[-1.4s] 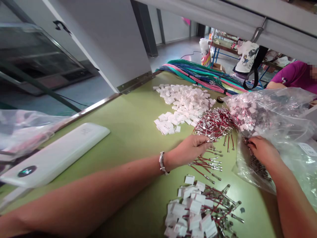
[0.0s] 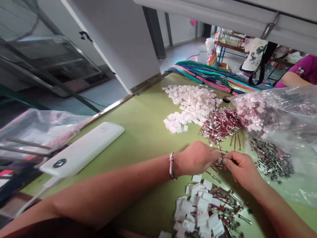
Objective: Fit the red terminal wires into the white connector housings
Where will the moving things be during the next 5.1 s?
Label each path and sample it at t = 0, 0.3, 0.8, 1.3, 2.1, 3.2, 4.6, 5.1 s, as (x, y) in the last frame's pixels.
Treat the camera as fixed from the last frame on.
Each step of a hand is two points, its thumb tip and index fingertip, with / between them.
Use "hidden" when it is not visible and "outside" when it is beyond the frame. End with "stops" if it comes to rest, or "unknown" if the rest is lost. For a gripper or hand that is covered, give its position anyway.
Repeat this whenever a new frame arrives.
red terminal wire: hidden hidden (216, 139) (224, 148) (223, 152) hidden hidden hidden
small bunch of red terminal wires: (217, 168) (217, 168) (217, 168) (217, 168) (217, 168) (215, 167) (212, 153) (212, 153)
left hand: (213, 158)/(214, 162) (214, 140)/(222, 140) (216, 138)/(215, 147) (221, 149)/(219, 156) (220, 158)/(219, 156) (211, 183)/(204, 185) (202, 137)/(201, 142) (206, 147)/(213, 139)
right hand: (224, 159)/(224, 167) (225, 156)/(221, 159) (253, 140)/(255, 144) (230, 151)/(226, 152) (228, 159)/(227, 164) (220, 188)/(220, 194) (217, 159)/(216, 158) (222, 155)/(221, 154)

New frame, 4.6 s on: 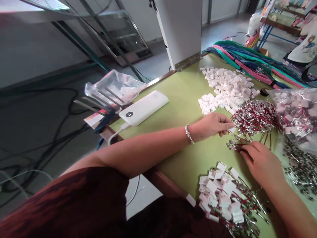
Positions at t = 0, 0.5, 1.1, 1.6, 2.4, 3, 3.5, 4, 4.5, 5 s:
white connector housing: (232, 130) (234, 135) (237, 141) (237, 142) (238, 151) (235, 169) stops
white connector housing: hidden hidden hidden hidden hidden hidden (221, 124) (224, 129) (230, 138) (234, 144)
red terminal wire: hidden (246, 146) (243, 151) (243, 153) (243, 156) (243, 178) hidden hidden hidden hidden
left hand: (234, 125)/(231, 129) (236, 136)/(244, 131) (240, 140)/(237, 138) (237, 143)/(241, 140) (239, 155)/(240, 153) (214, 113)/(209, 112) (221, 125)/(220, 125) (225, 131)/(227, 131) (233, 136)/(232, 137) (236, 144)/(236, 142)
right hand: (243, 150)/(241, 149) (251, 148)/(248, 147) (244, 152)/(239, 154) (244, 154)/(242, 162) (241, 154)/(246, 167) (239, 162)/(236, 169) (243, 151)/(241, 153) (242, 157)/(239, 159) (242, 154)/(239, 157) (242, 154)/(239, 162)

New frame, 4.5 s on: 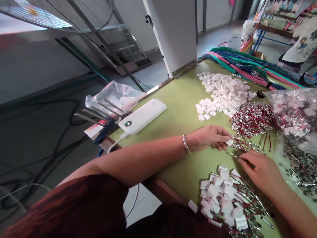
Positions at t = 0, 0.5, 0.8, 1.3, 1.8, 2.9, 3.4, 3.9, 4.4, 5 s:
white connector housing: (229, 142) (233, 148) (234, 148) (233, 149) (235, 150) (228, 163) stops
white connector housing: hidden hidden hidden hidden hidden hidden hidden (228, 137) (229, 140) (232, 158)
red terminal wire: (237, 157) (240, 156) (240, 157) (240, 157) (242, 157) (239, 171) (239, 171) (239, 171) (239, 171) hidden
red terminal wire: hidden hidden hidden hidden hidden hidden (248, 150) (246, 153) (242, 155) (238, 159)
left hand: (232, 140)/(231, 140) (236, 147)/(235, 146) (235, 147)/(235, 145) (237, 148)/(235, 146) (235, 155)/(236, 150) (216, 126)/(217, 121) (220, 128)/(220, 127) (227, 139)/(232, 134) (229, 143)/(233, 140) (235, 163)/(236, 159)
right hand: (242, 158)/(240, 160) (242, 158)/(240, 166) (243, 159)/(243, 167) (243, 158)/(244, 166) (244, 159)/(245, 167) (245, 148)/(245, 148) (250, 151)/(249, 152) (250, 155)/(247, 154) (245, 159)/(241, 161) (241, 160)/(239, 168)

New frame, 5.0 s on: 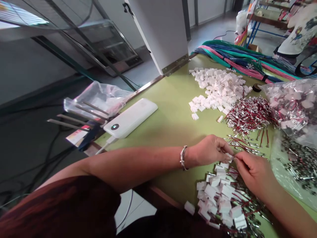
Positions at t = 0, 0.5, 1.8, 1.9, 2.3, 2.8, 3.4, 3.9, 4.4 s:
white connector housing: (229, 157) (231, 152) (213, 163) stops
white connector housing: (220, 119) (220, 119) (225, 129) (226, 132) (227, 136) (228, 142) (229, 156) (223, 166) (220, 160)
red terminal wire: hidden hidden (241, 146) (240, 147) (241, 147) (241, 147) (233, 160) (235, 172) hidden
left hand: (232, 162)/(233, 157) (234, 153)/(235, 150) (225, 128)/(228, 126) (226, 130)/(228, 130) (229, 135)/(232, 137) (231, 142)/(232, 141) (228, 157)/(231, 157) (227, 164)/(224, 165) (200, 118)/(197, 116)
right hand: (238, 159)/(237, 167) (235, 161)/(237, 171) (244, 148)/(241, 149) (244, 149)/(241, 150) (246, 149)/(241, 147) (246, 150)/(242, 148) (235, 162)/(236, 168) (244, 162)/(242, 164) (249, 154)/(249, 154)

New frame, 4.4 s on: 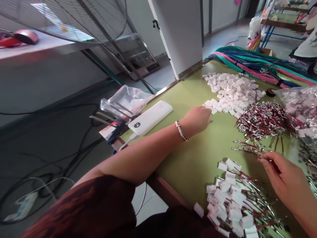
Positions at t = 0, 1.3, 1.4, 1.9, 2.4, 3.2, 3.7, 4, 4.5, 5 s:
white connector housing: hidden (240, 153) (241, 157) (243, 159) (244, 157) (251, 158) (261, 153) (254, 156) hidden hidden
red terminal wire: (258, 156) (248, 162) (248, 164) (248, 164) (248, 163) (254, 163) (264, 157) (257, 160) hidden hidden
left hand: (211, 121)/(207, 119) (240, 156)/(245, 153) (241, 162)/(245, 158) (245, 162)/(246, 160) (246, 158)/(246, 156) (253, 162)/(250, 158) (264, 154)/(261, 152) (255, 158)/(256, 158) (252, 91)/(245, 83) (232, 101)/(229, 95)
right hand: (261, 160)/(260, 161) (249, 165)/(249, 177) (248, 166)/(251, 180) (247, 166)/(247, 175) (249, 165)/(246, 170) (255, 166)/(251, 173) (264, 162)/(259, 165) (258, 164)/(253, 170) (252, 172)/(245, 176) (278, 152)/(274, 160)

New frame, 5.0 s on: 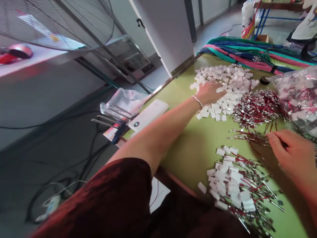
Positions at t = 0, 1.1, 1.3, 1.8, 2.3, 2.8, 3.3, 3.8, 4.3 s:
white connector housing: hidden hidden (227, 119) (237, 134) (238, 136) (239, 140) (238, 142) (243, 143) (241, 148)
red terminal wire: hidden hidden (247, 140) (245, 143) (246, 145) (249, 144) (243, 151) (247, 146) (248, 153)
left hand: (226, 92)/(224, 86) (214, 128)/(214, 128) (226, 126)/(226, 127) (237, 131)/(241, 130) (241, 141)/(241, 137) (241, 144)/(243, 140) (241, 144)/(243, 143) (248, 142)/(247, 141) (238, 124)/(233, 118)
right hand: (271, 137)/(268, 144) (243, 145)/(243, 146) (249, 143)/(248, 144) (248, 146)/(245, 147) (249, 149)/(246, 152) (250, 147)/(251, 153) (247, 154)/(244, 160) (247, 149)/(248, 155) (243, 155)/(245, 162)

